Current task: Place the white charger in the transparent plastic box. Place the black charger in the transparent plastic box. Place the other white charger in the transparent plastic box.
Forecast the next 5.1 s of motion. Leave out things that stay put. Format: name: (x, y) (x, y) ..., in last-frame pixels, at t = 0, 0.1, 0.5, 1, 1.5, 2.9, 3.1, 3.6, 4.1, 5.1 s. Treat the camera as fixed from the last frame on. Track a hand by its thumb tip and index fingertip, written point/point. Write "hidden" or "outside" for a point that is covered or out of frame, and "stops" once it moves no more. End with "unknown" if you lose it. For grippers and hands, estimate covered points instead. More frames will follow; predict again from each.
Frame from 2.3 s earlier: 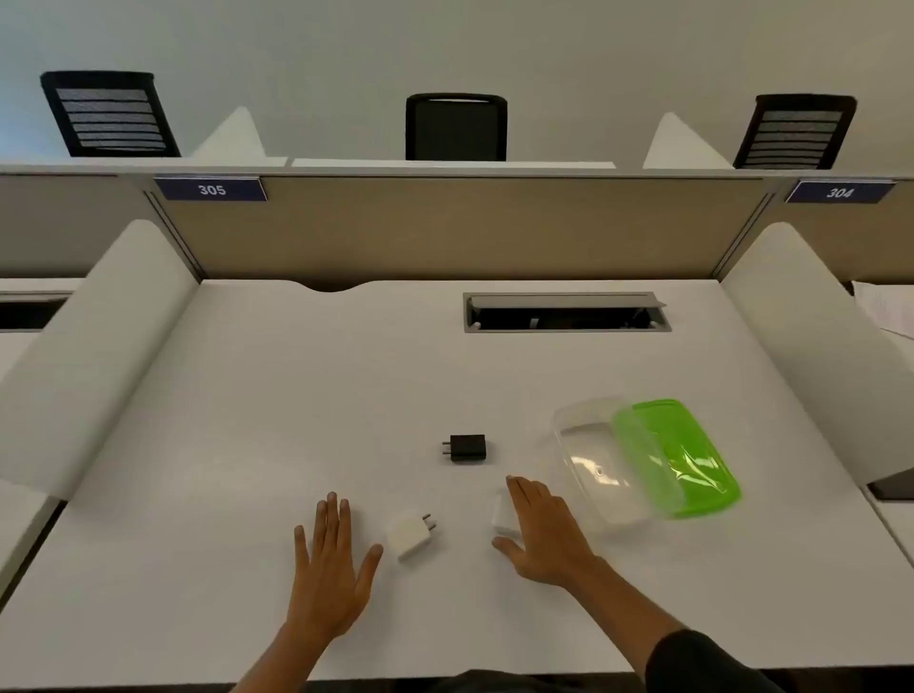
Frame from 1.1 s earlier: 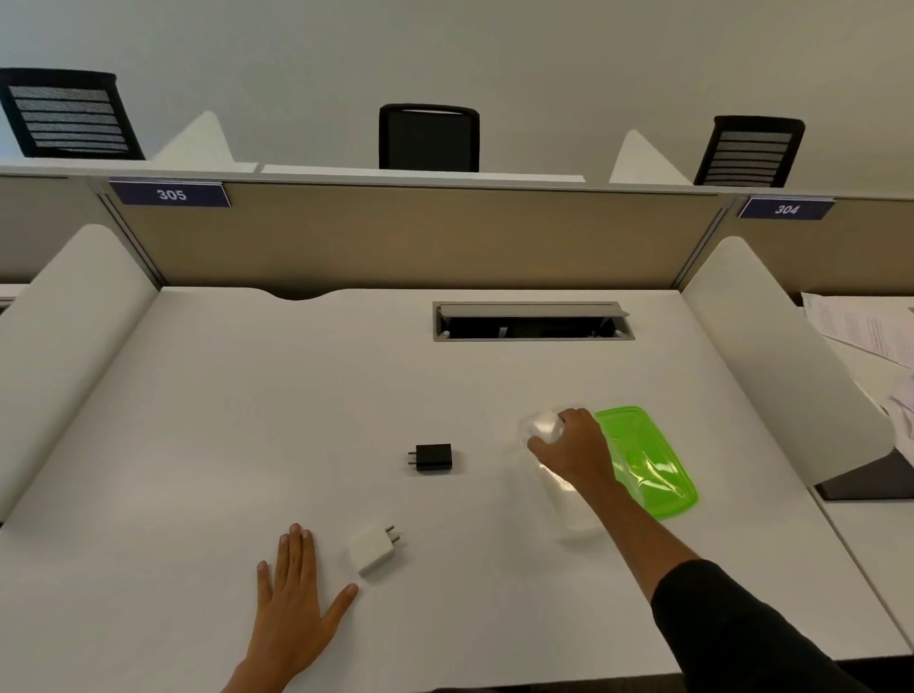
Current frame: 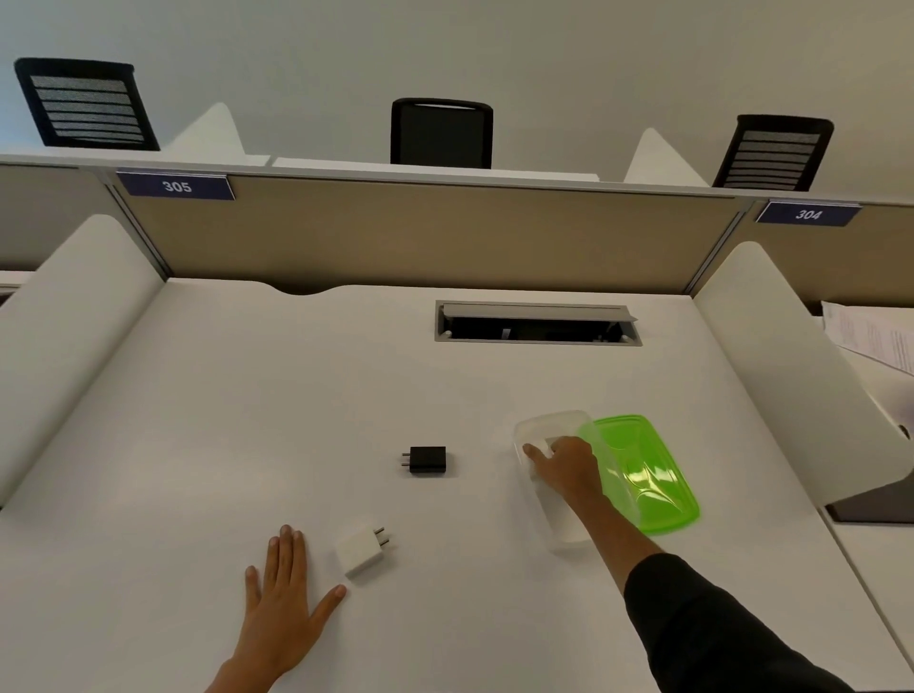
black charger: (427, 459) (427, 459) (427, 459) (422, 460) (425, 458) (572, 489) stops
white charger: (360, 550) (360, 550) (360, 550) (360, 550) (360, 550) (360, 550) (360, 550) (360, 550) (360, 550) (425, 473)
right hand: (531, 446)/(555, 460) (542, 431)/(554, 457) (497, 415)/(503, 420) (425, 471)/(428, 440) (429, 471)/(434, 450) (592, 498)/(581, 476) (589, 492)/(578, 472) (567, 440)/(552, 424) (398, 540)/(385, 493) (418, 494)/(425, 454)

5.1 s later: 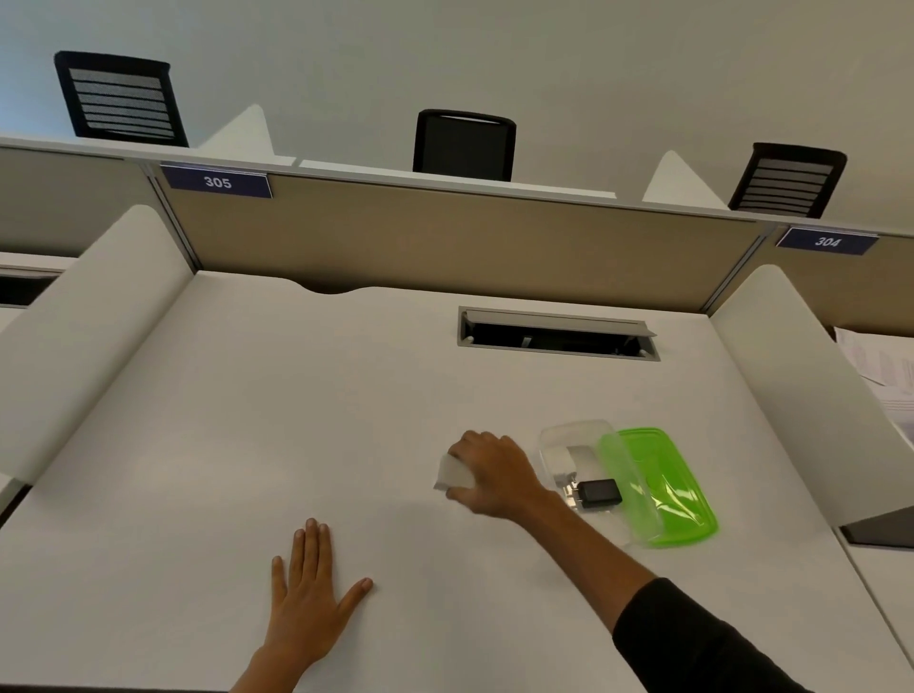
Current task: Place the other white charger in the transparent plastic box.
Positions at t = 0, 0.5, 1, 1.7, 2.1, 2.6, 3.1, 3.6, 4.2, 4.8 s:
white charger: (560, 462) (560, 462) (560, 462) (560, 462) (560, 462) (560, 462) (560, 462) (560, 462) (541, 472) (460, 494)
black charger: (598, 493) (598, 493) (598, 493) (598, 493) (598, 493) (598, 493) (598, 493) (598, 493) (586, 491) (501, 472)
white charger: (454, 473) (575, 474) (582, 507) (580, 517) (579, 521) (579, 520) (583, 524) (583, 524) (578, 533) (522, 511)
transparent plastic box: (598, 484) (598, 484) (598, 484) (598, 484) (598, 484) (598, 484) (598, 484) (603, 487) (581, 490) (500, 482)
left hand: (364, 577)/(309, 533) (365, 576)/(311, 532) (368, 575)/(313, 530) (367, 577)/(312, 532) (365, 576)/(311, 531) (374, 571)/(315, 524) (476, 504)/(455, 476) (559, 467)/(533, 447) (549, 497)/(521, 451) (472, 515)/(432, 496)
right hand: (447, 493)/(454, 454) (562, 483)/(586, 472) (573, 524)/(589, 507) (578, 538)/(585, 519) (585, 532)/(588, 513) (569, 521)/(594, 506) (634, 504)/(638, 491) (643, 531)/(653, 510) (647, 517)/(635, 500) (558, 449)/(541, 442)

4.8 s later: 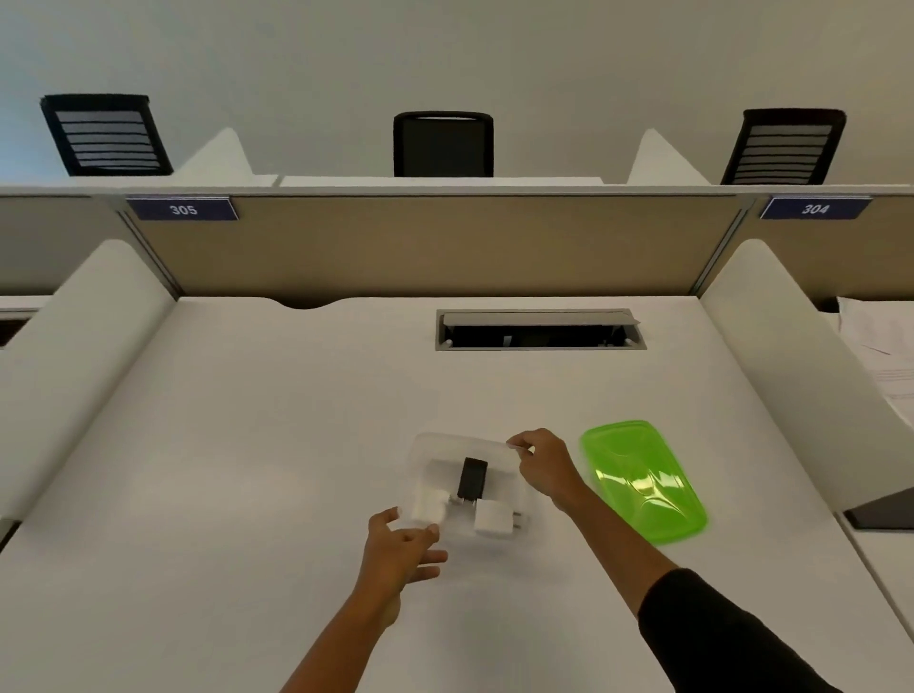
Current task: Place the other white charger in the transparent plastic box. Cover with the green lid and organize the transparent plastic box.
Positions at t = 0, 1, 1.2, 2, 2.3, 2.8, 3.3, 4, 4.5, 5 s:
white charger: (430, 504) (412, 519) (412, 519) (412, 519) (412, 519) (412, 519) hidden hidden hidden hidden
black charger: (473, 479) (448, 484) (448, 484) (448, 484) (448, 484) (448, 484) hidden hidden hidden hidden
transparent plastic box: (466, 490) (448, 496) stops
green plastic lid: (643, 480) (643, 480) (643, 479) (636, 457) (607, 414) (489, 424) (455, 476) (450, 485) stops
left hand: (438, 526)/(402, 508) (400, 532)/(375, 522) (399, 529)/(375, 518) (395, 525)/(374, 515) (392, 517)/(368, 503) (411, 477)/(392, 444) (392, 514)/(381, 475) (396, 520)/(379, 483) (387, 491)/(379, 467) (386, 452)/(389, 449)
right hand: (529, 450)/(513, 445) (597, 501)/(597, 481) (627, 538)/(626, 513) (639, 516)/(643, 508) (629, 431)/(637, 425) (550, 381)/(548, 377) (492, 446)/(508, 429) (484, 461)/(504, 446) (493, 454)/(499, 462) (500, 448)/(507, 472)

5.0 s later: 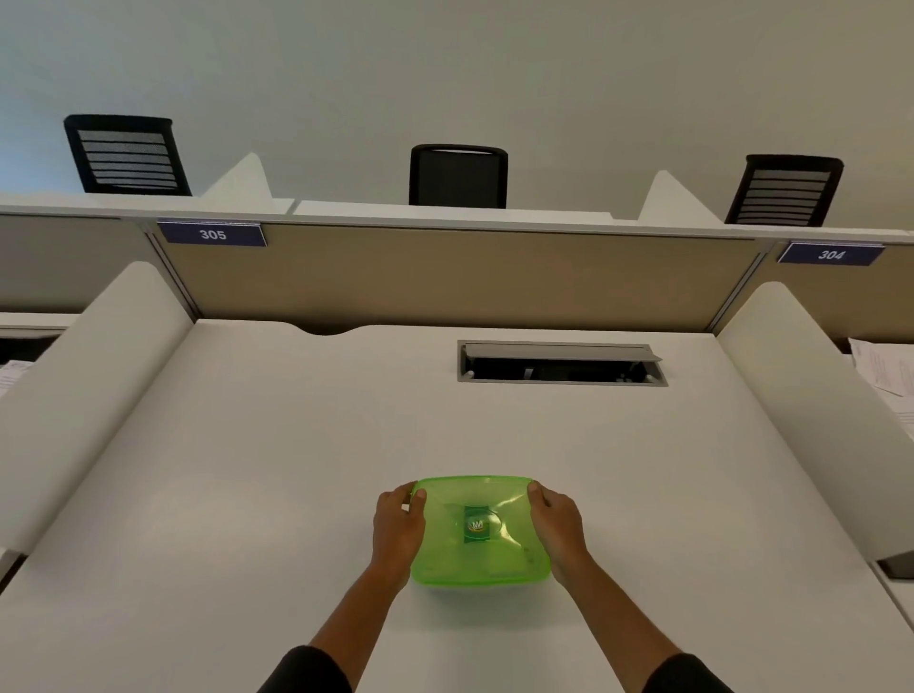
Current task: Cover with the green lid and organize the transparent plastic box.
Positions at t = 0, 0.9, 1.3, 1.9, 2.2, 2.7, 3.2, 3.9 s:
transparent plastic box: (478, 539) (478, 544) (477, 542) (477, 540) (476, 539) (477, 528) (480, 446) (479, 405)
green plastic lid: (478, 529) (479, 533) (476, 531) (477, 530) (475, 531) (476, 519) (481, 433) (480, 389)
left hand: (418, 490)/(419, 486) (426, 553)/(411, 553) (430, 563)/(412, 561) (429, 560)/(411, 559) (427, 565)/(412, 563) (428, 555)/(415, 550) (434, 470)/(427, 457) (450, 422)/(430, 406)
right hand: (534, 489)/(544, 514) (531, 544)/(543, 547) (529, 556)/(543, 555) (528, 554)/(544, 554) (528, 552)/(544, 553) (531, 540)/(545, 542) (534, 469)/(542, 454) (530, 419)/(535, 405)

